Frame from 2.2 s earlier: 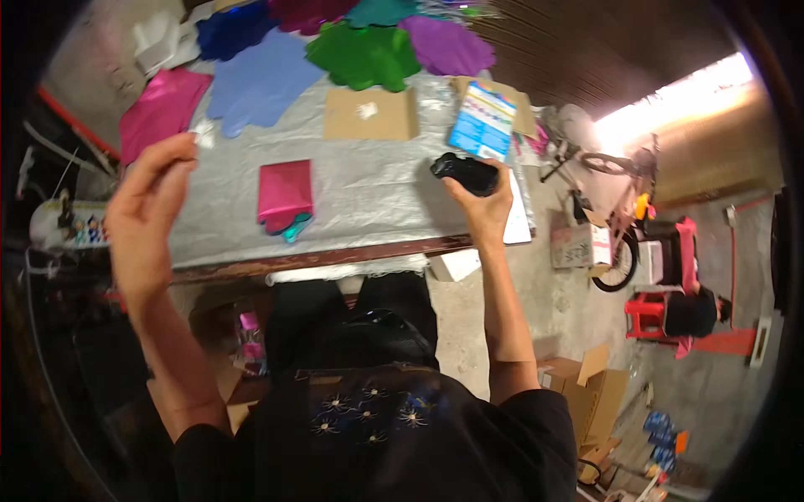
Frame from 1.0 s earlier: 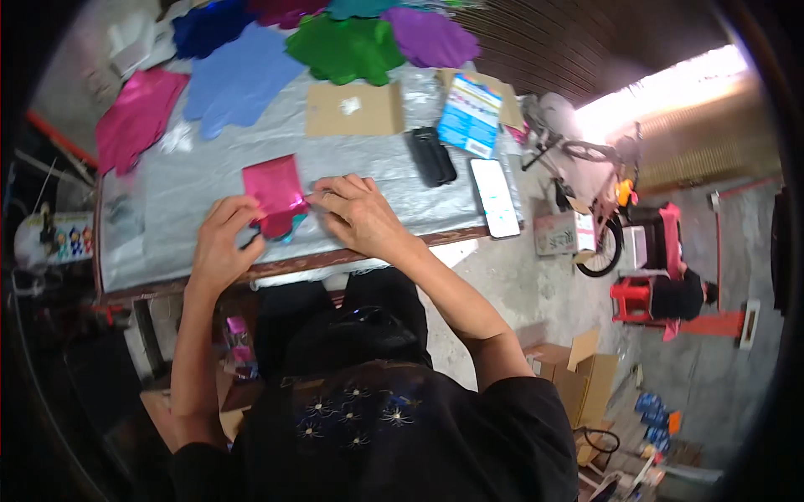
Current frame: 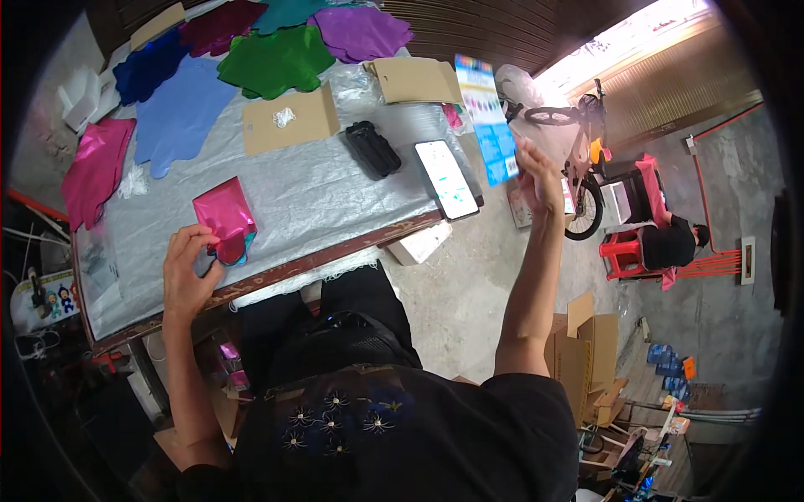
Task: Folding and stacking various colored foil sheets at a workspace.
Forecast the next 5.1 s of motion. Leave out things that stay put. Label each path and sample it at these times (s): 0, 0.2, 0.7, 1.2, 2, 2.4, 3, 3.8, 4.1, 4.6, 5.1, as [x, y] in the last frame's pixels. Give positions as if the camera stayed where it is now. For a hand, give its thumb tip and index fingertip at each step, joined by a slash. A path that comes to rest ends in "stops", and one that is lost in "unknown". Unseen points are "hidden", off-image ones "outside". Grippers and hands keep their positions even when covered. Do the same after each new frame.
blue printed packaging card: [486, 119] [461, 176] [446, 176] stops
right hand: [517, 149]/[508, 139] [500, 186]/[494, 180] [481, 191]/[485, 178] [271, 239]/[251, 220] [262, 226]/[259, 218] [263, 231]/[263, 221] [260, 224]/[263, 220] [259, 225]/[266, 221] [259, 225]/[265, 222] [250, 236]/[234, 229] [245, 237]/[235, 227]

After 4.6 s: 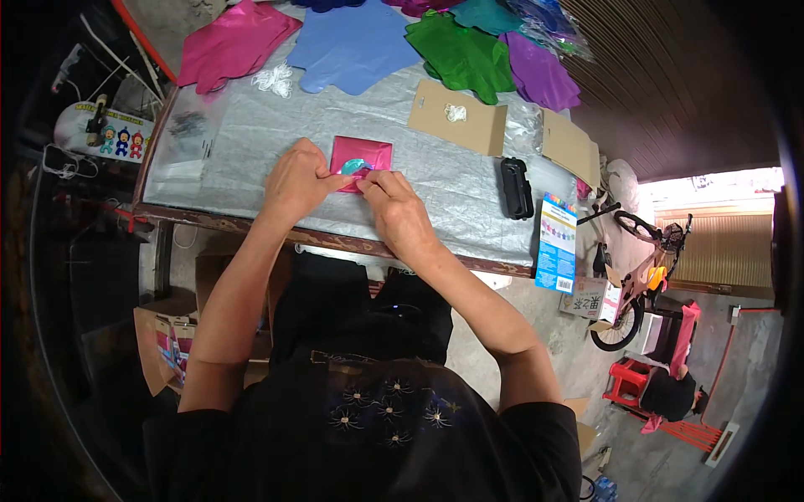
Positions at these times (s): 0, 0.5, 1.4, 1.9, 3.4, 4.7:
folded pink foil bundle: [361, 162] [363, 159] [397, 178] [419, 200] [469, 184] [407, 153]
brown backing card with blue flap: [457, 117] [457, 117] [457, 117] [457, 117] [457, 117] [396, 160]
left hand: [341, 180]/[317, 180] [326, 183]/[323, 181] [390, 129]/[403, 141] [425, 151]/[426, 166] [461, 203]/[464, 157] [353, 181]/[356, 128]
right hand: [373, 199]/[362, 183] [368, 197]/[364, 182] [430, 171]/[425, 172] [440, 186]/[442, 190] [488, 196]/[486, 202] [432, 161]/[430, 170]

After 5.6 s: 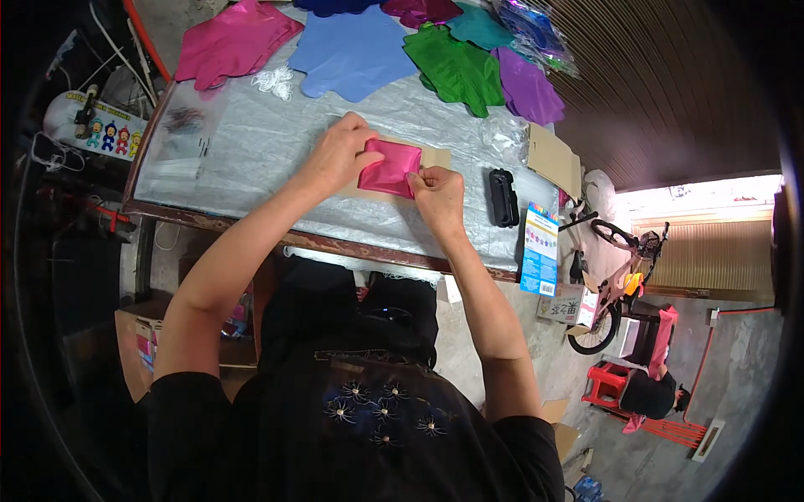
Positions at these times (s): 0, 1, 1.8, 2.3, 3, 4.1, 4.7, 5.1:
left hand: [378, 155]/[379, 136] [354, 140]/[352, 122] [386, 182]/[394, 150] [388, 188]/[399, 151] [339, 158]/[349, 124] [389, 195]/[406, 175] [396, 197]/[410, 176] [397, 194]/[408, 163]
right hand: [409, 175]/[415, 180] [411, 166]/[411, 174] [405, 173]/[413, 172] [406, 188]/[423, 149] [406, 204]/[408, 156] [453, 201]/[445, 175] [430, 190]/[428, 161] [422, 194]/[422, 165]

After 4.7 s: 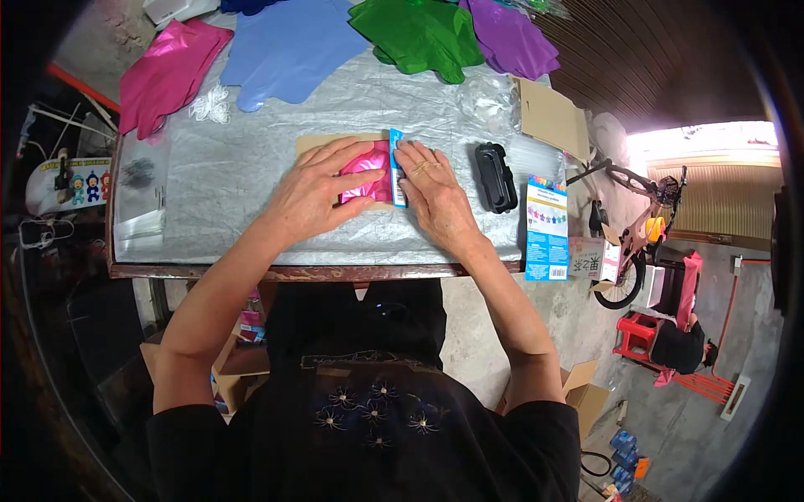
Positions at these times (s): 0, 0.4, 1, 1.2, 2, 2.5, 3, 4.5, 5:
folded pink foil bundle: [366, 172] [364, 173] [365, 169] [365, 166] [380, 168] [404, 185] [411, 202] [413, 265] [397, 290]
brown backing card with blue flap: [352, 171] [351, 170] [351, 168] [352, 166] [369, 167] [392, 180] [391, 191] [390, 258] [373, 282]
long white string bundle: hidden hidden hidden hidden hidden hidden hidden [340, 273] [346, 292]
left hand: [366, 201]/[379, 174] [367, 199]/[373, 160] [364, 201]/[363, 137] [368, 198]/[351, 125] [364, 193]/[345, 166] [394, 203]/[383, 170] [385, 209]/[349, 134] [385, 276]/[388, 252] [351, 302]/[348, 269]
right hand: [406, 184]/[398, 152] [398, 189]/[392, 156] [401, 176]/[399, 157] [400, 165]/[406, 160] [405, 184]/[403, 179] [426, 203]/[422, 196] [437, 219]/[433, 209] [441, 280]/[433, 268] [421, 302]/[411, 288]

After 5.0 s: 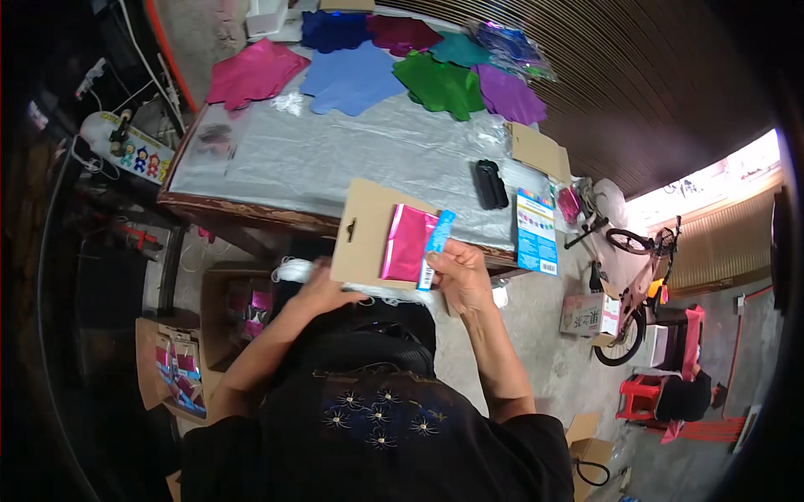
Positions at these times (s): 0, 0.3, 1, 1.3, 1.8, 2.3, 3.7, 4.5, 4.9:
folded pink foil bundle: [408, 245] [409, 231] [418, 194] [427, 201] [455, 185] [445, 184] [425, 201] [418, 202] [414, 189]
brown backing card with blue flap: [389, 236] [391, 222] [401, 188] [411, 194] [442, 177] [429, 178] [414, 204] [409, 206] [406, 193]
clear plastic bag: hidden hidden hidden [210, 163] [217, 139] [307, 144] [338, 180] [328, 181] [324, 179]
left hand: [362, 294]/[363, 261] [310, 283]/[308, 263] [205, 162]/[205, 156] [211, 162]/[209, 156] [194, 140]/[193, 138] [308, 145]/[305, 135] [367, 185]/[354, 179] [360, 180]/[354, 175] [350, 178]/[349, 174]
right hand: [427, 257]/[419, 245] [430, 246]/[425, 235] [433, 205]/[428, 195] [442, 213]/[437, 204] [460, 205]/[451, 185] [463, 200]/[459, 190] [448, 205]/[446, 201] [443, 201]/[441, 199] [436, 191]/[439, 189]

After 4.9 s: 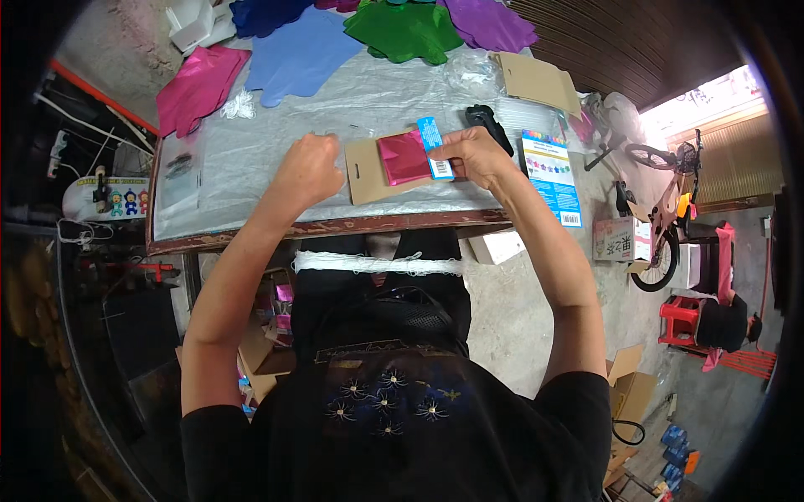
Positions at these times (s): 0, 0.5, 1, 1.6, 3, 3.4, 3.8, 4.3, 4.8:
folded pink foil bundle: [403, 158] [398, 149] [383, 156] [362, 153] [347, 130] [342, 136] [328, 127] [333, 146] [332, 151]
brown backing card with blue flap: [394, 164] [388, 152] [375, 155] [353, 153] [327, 123] [324, 128] [307, 115] [314, 132] [314, 136]
clear plastic bag: [301, 173] [305, 170] [311, 160] [309, 160] [274, 113] [291, 108] [297, 109] [307, 124] [308, 126]
left hand: [329, 164]/[327, 159] [347, 174]/[339, 174] [344, 170]/[336, 172] [343, 168]/[335, 172] [277, 169]/[281, 145] [282, 152]/[316, 123] [344, 168]/[345, 144] [345, 188]/[352, 173] [343, 196]/[356, 186]
right hand: [428, 155]/[432, 151] [422, 148]/[426, 149] [406, 158]/[409, 159] [384, 154]/[388, 154] [376, 142]/[371, 137] [371, 154]/[376, 138] [367, 138]/[369, 124] [388, 133]/[384, 128] [394, 140]/[403, 143]

